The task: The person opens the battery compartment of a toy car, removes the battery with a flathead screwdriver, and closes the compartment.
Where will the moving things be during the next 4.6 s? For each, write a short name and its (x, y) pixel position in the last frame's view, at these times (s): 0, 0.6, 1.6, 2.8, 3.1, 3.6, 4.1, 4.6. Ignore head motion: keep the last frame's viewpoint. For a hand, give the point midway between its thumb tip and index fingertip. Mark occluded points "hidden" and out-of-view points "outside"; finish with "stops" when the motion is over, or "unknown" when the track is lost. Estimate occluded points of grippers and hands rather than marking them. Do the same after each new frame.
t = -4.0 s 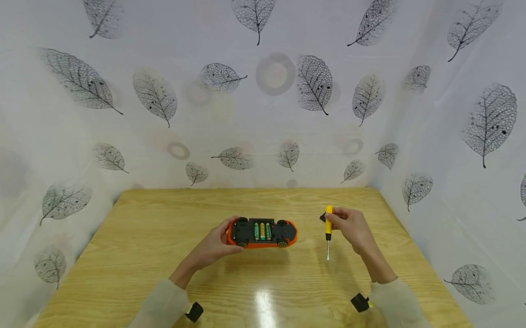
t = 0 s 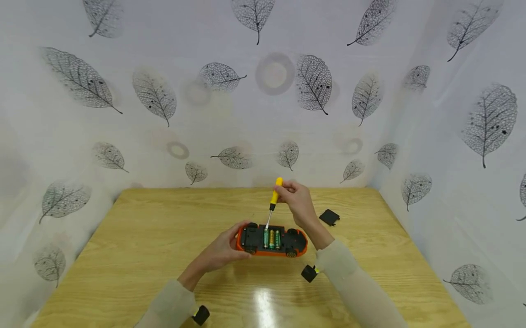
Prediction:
orange toy car with black underside: (271, 240) (267, 234) (265, 232) (264, 230) (263, 228) (262, 228) (263, 229) (264, 233)
yellow-handled screwdriver: (274, 200) (286, 204) (280, 217) (281, 233) (279, 237) (278, 242) (282, 235) (290, 218)
green AA battery: (266, 239) (261, 232) (260, 230) (259, 228) (258, 225) (257, 225) (257, 227) (259, 231)
left hand: (251, 239) (247, 234) (245, 233) (245, 231) (244, 229) (243, 228) (243, 230) (244, 233)
right hand: (274, 187) (287, 192) (281, 208) (286, 232) (283, 240) (280, 247) (289, 237) (296, 217)

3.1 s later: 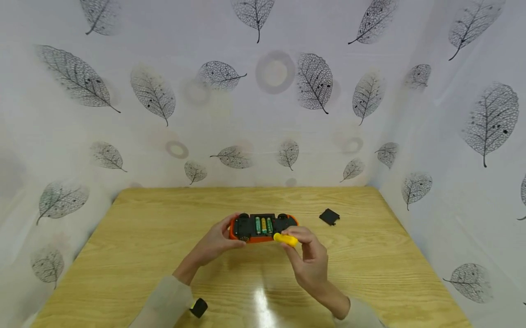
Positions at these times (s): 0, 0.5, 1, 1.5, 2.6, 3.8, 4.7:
orange toy car with black underside: (263, 228) (263, 228) (263, 229) (264, 233) (266, 238) stops
yellow-handled screwdriver: (280, 238) (279, 243) (283, 235) (291, 218) (286, 214) (281, 201) (281, 200)
green AA battery: (258, 225) (257, 225) (257, 227) (259, 231) (260, 236) stops
right hand: (284, 241) (281, 248) (290, 238) (297, 217) (290, 209) (282, 192) (283, 186)

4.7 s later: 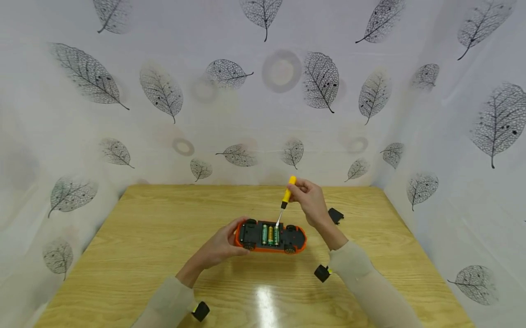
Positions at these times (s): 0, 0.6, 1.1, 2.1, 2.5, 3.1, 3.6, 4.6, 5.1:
yellow-handled screwdriver: (286, 199) (308, 192) (322, 200) (319, 218) (315, 220) (312, 222) stops
right hand: (288, 184) (312, 179) (326, 187) (321, 206) (315, 209) (311, 211) (309, 214) stops

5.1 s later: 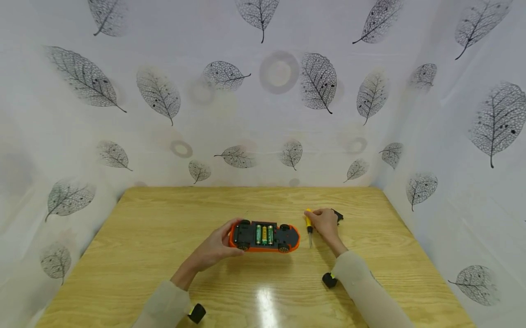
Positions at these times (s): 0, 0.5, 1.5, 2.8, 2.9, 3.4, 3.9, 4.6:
right hand: (306, 215) (307, 216) (304, 207) (266, 225) (265, 226) (263, 231) stops

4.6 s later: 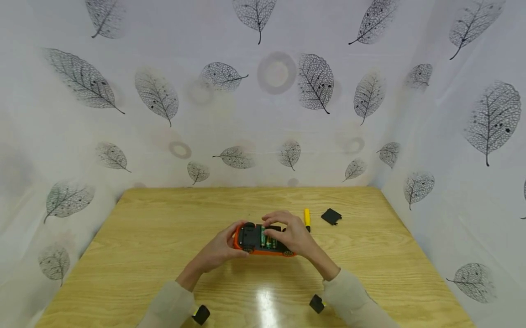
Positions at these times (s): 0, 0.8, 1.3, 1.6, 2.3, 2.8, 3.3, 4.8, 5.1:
orange toy car with black underside: (265, 240) (264, 238) (264, 237) (262, 234) (255, 230) stops
green AA battery: (263, 238) (263, 236) (270, 229) (287, 221) (321, 223) (334, 230) (335, 237) (329, 252) (328, 253)
left hand: (249, 237) (248, 235) (246, 236) (242, 235) (235, 232) stops
right hand: (263, 231) (260, 233) (271, 222) (289, 216) (322, 216) (333, 222) (336, 230) (327, 244) (325, 244)

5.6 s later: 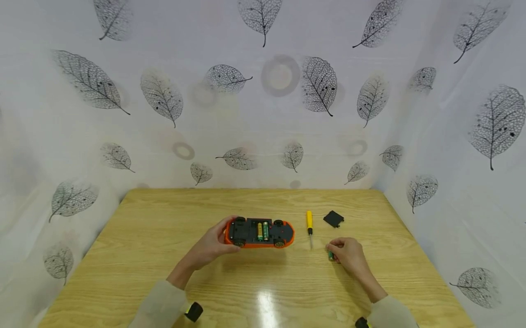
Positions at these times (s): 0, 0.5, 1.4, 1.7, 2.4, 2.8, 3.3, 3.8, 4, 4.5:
right hand: (327, 247) (327, 246) (333, 242) (335, 241) (315, 223) (287, 227) (269, 236) (265, 239) stops

